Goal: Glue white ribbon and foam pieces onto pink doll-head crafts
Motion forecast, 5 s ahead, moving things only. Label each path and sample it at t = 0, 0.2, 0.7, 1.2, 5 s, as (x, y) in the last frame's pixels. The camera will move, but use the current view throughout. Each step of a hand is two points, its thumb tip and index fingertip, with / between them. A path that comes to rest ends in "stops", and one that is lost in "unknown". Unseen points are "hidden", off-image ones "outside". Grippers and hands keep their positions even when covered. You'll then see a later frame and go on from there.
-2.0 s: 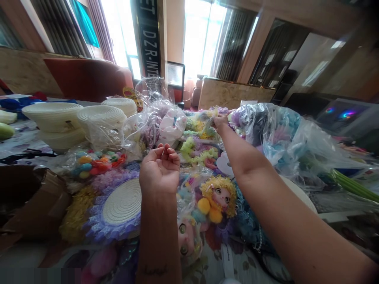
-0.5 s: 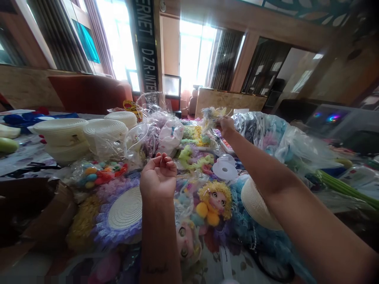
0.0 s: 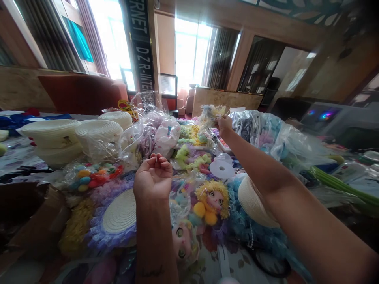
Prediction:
pastel multicolored fluffy yarn bundle: (210, 115) (212, 117) (201, 143) stops
right hand: (212, 118)/(217, 117) (214, 120)/(219, 118) (198, 142)/(202, 139) (209, 149)/(207, 136) (214, 192)/(210, 194)

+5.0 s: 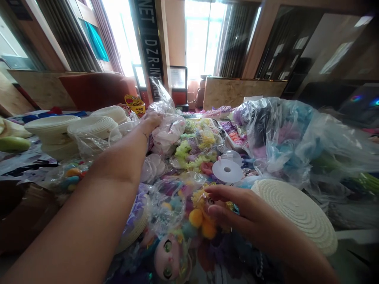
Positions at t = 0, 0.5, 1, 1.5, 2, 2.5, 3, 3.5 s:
clear plastic bag of yarn balls: hidden hidden (175, 49) hidden hidden hidden outside outside
bright pink yarn ball: hidden hidden (156, 66) hidden hidden hidden outside outside
right hand: (209, 205)/(205, 204) (209, 205)/(203, 203) (218, 211)/(204, 187) unknown

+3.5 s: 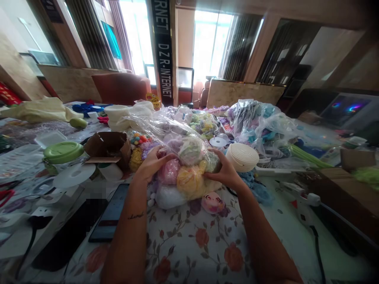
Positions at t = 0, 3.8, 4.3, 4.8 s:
clear plastic bag of yarn balls: (181, 164) (191, 164) (189, 160) (191, 162)
bright pink yarn ball: (168, 171) (181, 128) (193, 170) (208, 227)
left hand: (176, 155)/(171, 150) (189, 144)/(183, 124) unknown
right hand: (203, 173)/(207, 149) (206, 169)/(209, 144) (209, 173)/(215, 144) (214, 176)/(213, 156)

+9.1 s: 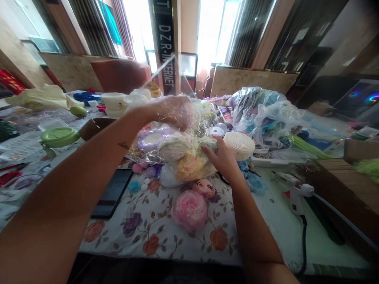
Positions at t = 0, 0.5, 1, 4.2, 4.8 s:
pale pink fuzzy yarn ball: (185, 115) (175, 155) (165, 193) (173, 198) (173, 198)

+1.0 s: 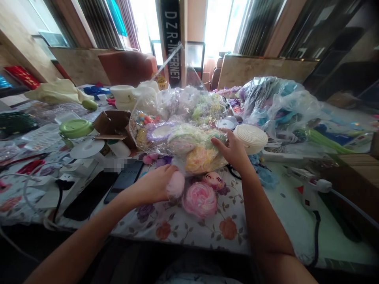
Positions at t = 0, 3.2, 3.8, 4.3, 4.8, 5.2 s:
clear plastic bag of yarn balls: (191, 144) hidden hidden (164, 91) (162, 88) (165, 90)
pale pink fuzzy yarn ball: (174, 184) (182, 189) stops
left hand: (169, 191)/(177, 176) (133, 114)/(129, 111) (135, 115)/(132, 111) (135, 116)/(131, 112) (132, 116)/(128, 112) (117, 108)/(112, 103)

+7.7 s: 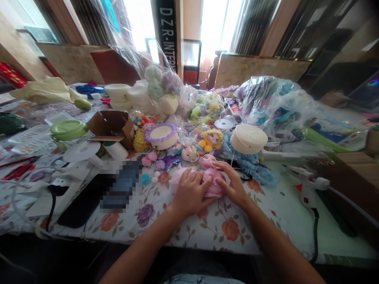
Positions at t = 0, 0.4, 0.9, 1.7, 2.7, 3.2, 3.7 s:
pink chunky chenille yarn bundle: hidden hidden hidden (150, 107) (232, 88) (82, 27) (111, 133)
left hand: (215, 196)/(211, 179) (193, 189)/(189, 164) (151, 125)/(153, 124) (151, 104)/(147, 103) (212, 88)/(223, 88) unknown
right hand: (214, 178)/(212, 163) (203, 194)/(209, 166) (212, 187)/(219, 163) (208, 187)/(214, 162) unknown

